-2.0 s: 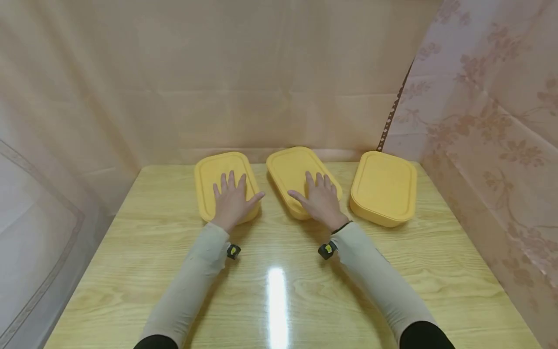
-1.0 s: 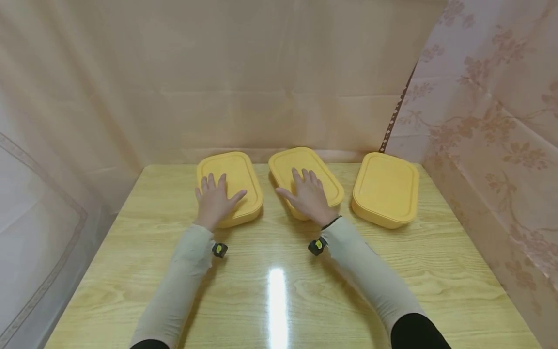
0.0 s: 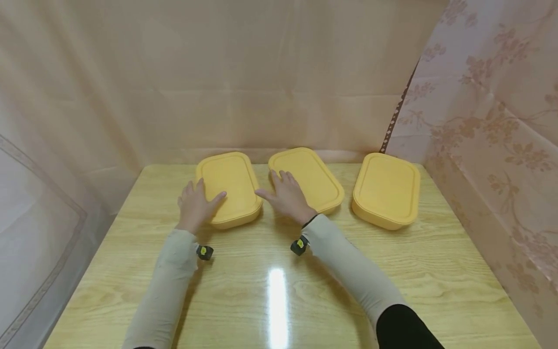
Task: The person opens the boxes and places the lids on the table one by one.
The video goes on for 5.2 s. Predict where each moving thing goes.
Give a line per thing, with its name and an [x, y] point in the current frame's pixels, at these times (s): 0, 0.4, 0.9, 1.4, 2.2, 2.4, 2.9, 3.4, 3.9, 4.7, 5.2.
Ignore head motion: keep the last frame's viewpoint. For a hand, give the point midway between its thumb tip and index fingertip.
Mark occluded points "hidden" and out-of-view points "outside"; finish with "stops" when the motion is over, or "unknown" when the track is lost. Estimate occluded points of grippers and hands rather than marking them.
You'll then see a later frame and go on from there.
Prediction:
left hand: [214, 185] [208, 186] [207, 186] [209, 186] [206, 190] [207, 191] [207, 191] [207, 192] [204, 191] [202, 190] [197, 189]
right hand: [265, 180] [256, 182] [252, 185] [252, 186] [252, 195] [252, 195] [253, 195] [252, 196] [249, 199] [245, 205] [239, 205]

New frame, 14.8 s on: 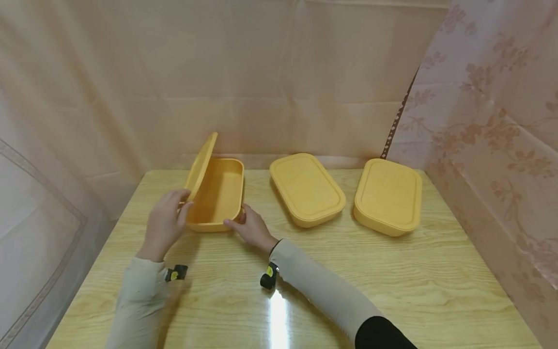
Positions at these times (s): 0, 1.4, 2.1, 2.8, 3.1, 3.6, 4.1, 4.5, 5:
yellow plastic lid: [200, 172] [183, 172] [177, 172] [176, 178] [177, 180] [177, 183] [175, 183] stops
left hand: [192, 198] [169, 196] [159, 196] [159, 200] [161, 202] [162, 204] [156, 201] [154, 200] [150, 200]

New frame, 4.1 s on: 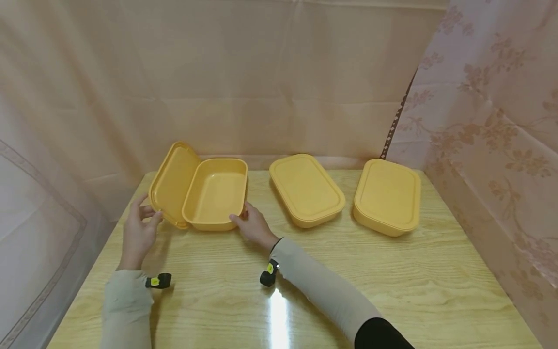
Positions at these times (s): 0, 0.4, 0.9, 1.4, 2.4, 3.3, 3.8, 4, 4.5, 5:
yellow plastic lid: [174, 184] [174, 185] [173, 186] [171, 186] [167, 189] [161, 195] [160, 197] stops
left hand: [155, 203] [154, 202] [149, 201] [146, 202] [134, 206] [130, 219] [130, 224] [131, 226] [130, 229] [132, 231]

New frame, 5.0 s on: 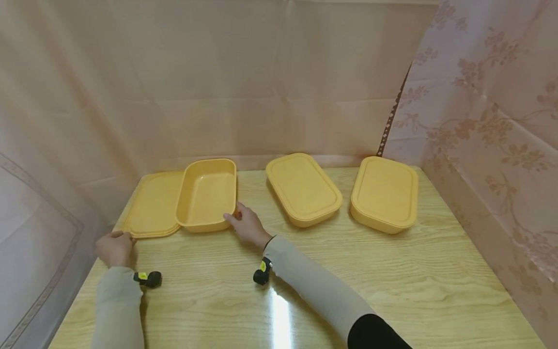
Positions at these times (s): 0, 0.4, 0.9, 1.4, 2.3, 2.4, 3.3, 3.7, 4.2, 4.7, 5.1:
left hand: [128, 234] [123, 234] [125, 241] [125, 234] [143, 211] [146, 209] [169, 194] [178, 192] [189, 187] [199, 184] [208, 184]
right hand: [226, 209] [225, 213] [224, 217] [227, 213] [234, 203] [236, 202] [245, 193] [248, 190] [253, 186] [259, 183] [263, 183]

